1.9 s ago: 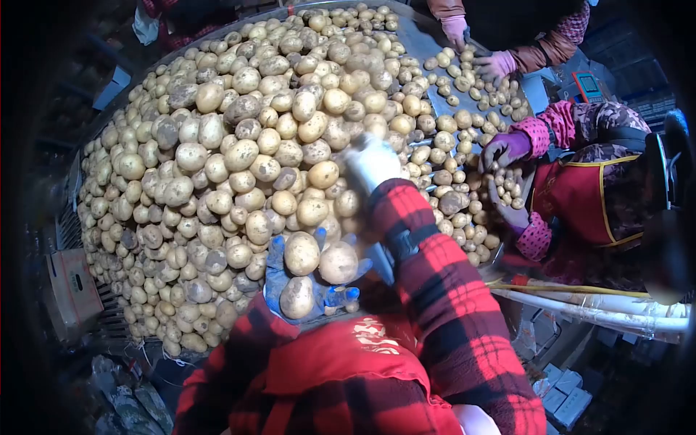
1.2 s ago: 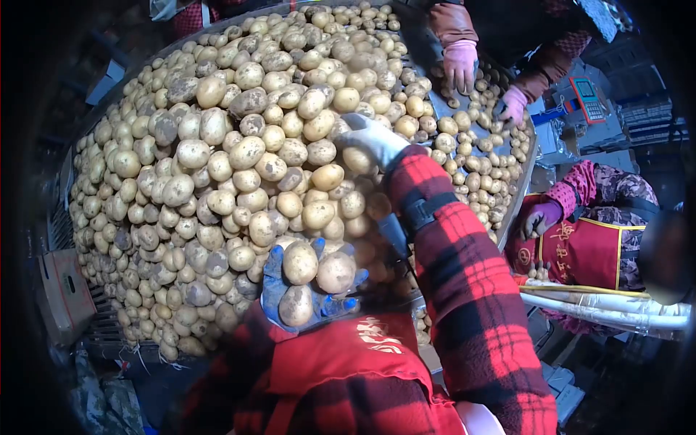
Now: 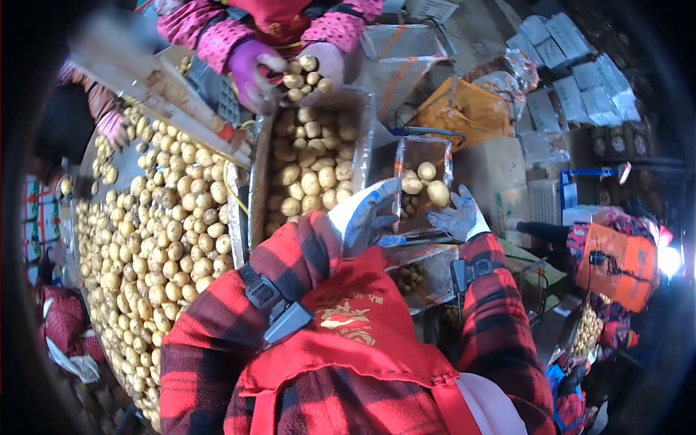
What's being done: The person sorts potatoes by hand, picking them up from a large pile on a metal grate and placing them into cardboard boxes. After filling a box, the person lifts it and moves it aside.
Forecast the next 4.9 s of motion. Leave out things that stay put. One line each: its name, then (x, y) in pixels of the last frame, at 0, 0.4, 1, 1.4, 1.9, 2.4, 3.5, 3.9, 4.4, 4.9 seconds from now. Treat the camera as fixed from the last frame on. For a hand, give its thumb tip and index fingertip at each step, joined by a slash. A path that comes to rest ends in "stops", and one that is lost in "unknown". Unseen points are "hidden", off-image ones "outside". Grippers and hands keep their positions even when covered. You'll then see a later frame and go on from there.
handful of three potatoes: hidden hidden hidden hidden (202, 364) (191, 374) hidden hidden (184, 367) hidden
pair of potatoes: hidden hidden hidden hidden hidden hidden (135, 378) (131, 366) (195, 306) hidden
left hand: (393, 181)/(406, 185) (236, 287)/(255, 262) (197, 363)/(199, 341) (179, 356)/(181, 334) (185, 357)/(185, 340) (173, 370)/(167, 344) unknown
right hand: (459, 190)/(448, 189) (333, 174)/(335, 154) (161, 308)/(142, 303) (126, 283)/(122, 269) (162, 322)/(150, 321) (151, 302)/(141, 292) (126, 372)/(122, 374) (129, 370)/(128, 363) (176, 301)/(178, 302) (329, 149)/(317, 159)

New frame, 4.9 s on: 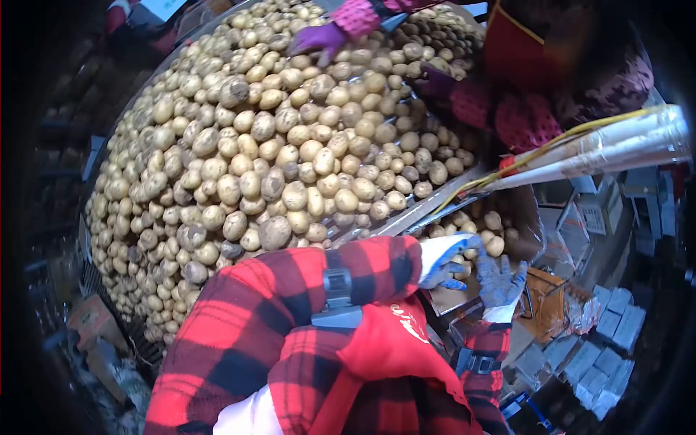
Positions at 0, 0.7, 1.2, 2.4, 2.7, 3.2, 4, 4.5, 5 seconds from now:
small round potatoes: hidden (323, 131) (322, 128) (450, 244) hidden hidden hidden hidden hidden
large muddy potato: (275, 232) (275, 232) (275, 232) (275, 232) (275, 232) (275, 232) (335, 226) (328, 252) (500, 314)
smooth yellow potato: hidden hidden hidden hidden hidden hidden (204, 244) (303, 231) hidden
left hand: (472, 239)/(479, 242) (278, 235)/(304, 223) (270, 199)/(304, 191) (438, 267)/(454, 232) (434, 290)/(453, 272) (304, 269)/(324, 253) (216, 237)/(187, 237) (280, 231)/(296, 209) (412, 264)/(420, 252)
right hand: (522, 261)/(502, 248) (310, 163)/(311, 156) (328, 121)/(316, 112) (453, 250)/(461, 224) (500, 235)/(515, 225) (283, 192)/(258, 182) (318, 195)/(302, 209) (328, 218)/(299, 209) (515, 313)/(511, 308)

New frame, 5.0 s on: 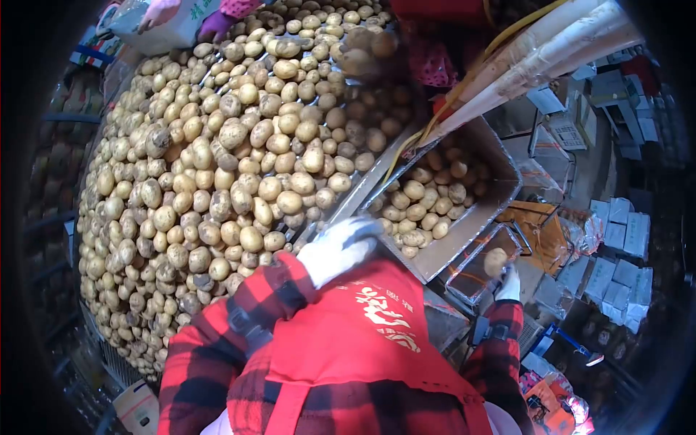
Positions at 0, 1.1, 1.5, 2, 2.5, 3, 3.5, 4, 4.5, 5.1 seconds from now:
taped cardboard box of potatoes: (437, 198) (437, 198) (437, 198) (458, 188) (447, 203) (447, 204) (456, 192) (476, 187) (459, 191) (459, 190)
left hand: (367, 247)/(374, 231) (333, 238)/(342, 228) (370, 248)/(370, 252) (383, 234)/(377, 242) (361, 262)/(363, 264) (365, 255)/(368, 255) (376, 241)/(378, 247) (391, 230)/(392, 238) (376, 241)/(376, 249) (384, 236)/(385, 240)
right hand: (510, 258)/(504, 253) (413, 242)/(412, 226) (457, 237)/(455, 225) (497, 151)/(498, 149) (495, 184)/(492, 176) (490, 159)/(488, 151) (396, 268)/(399, 255) (420, 257)/(419, 249) (395, 266)/(397, 259) (432, 201)/(450, 187)

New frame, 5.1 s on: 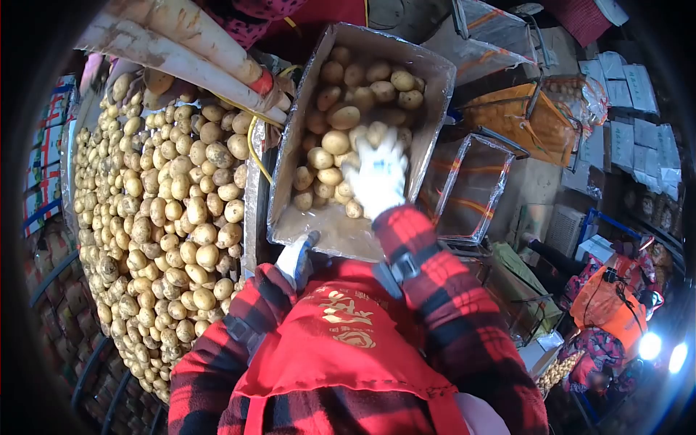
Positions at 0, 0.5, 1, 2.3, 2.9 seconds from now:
taped cardboard box of potatoes: (357, 141) (355, 144) (358, 143) (356, 145) (342, 164)
large oval potato: hidden (390, 89) (395, 132) hidden hidden
left hand: (315, 231)/(324, 231) (316, 227)/(321, 236) (314, 228)/(325, 235) (308, 259)/(319, 259) (285, 232)/(289, 236)
right hand: (346, 166)/(361, 136) (377, 99)/(376, 93) (411, 136)/(382, 136) (427, 172)/(414, 167) (434, 166)/(430, 157)

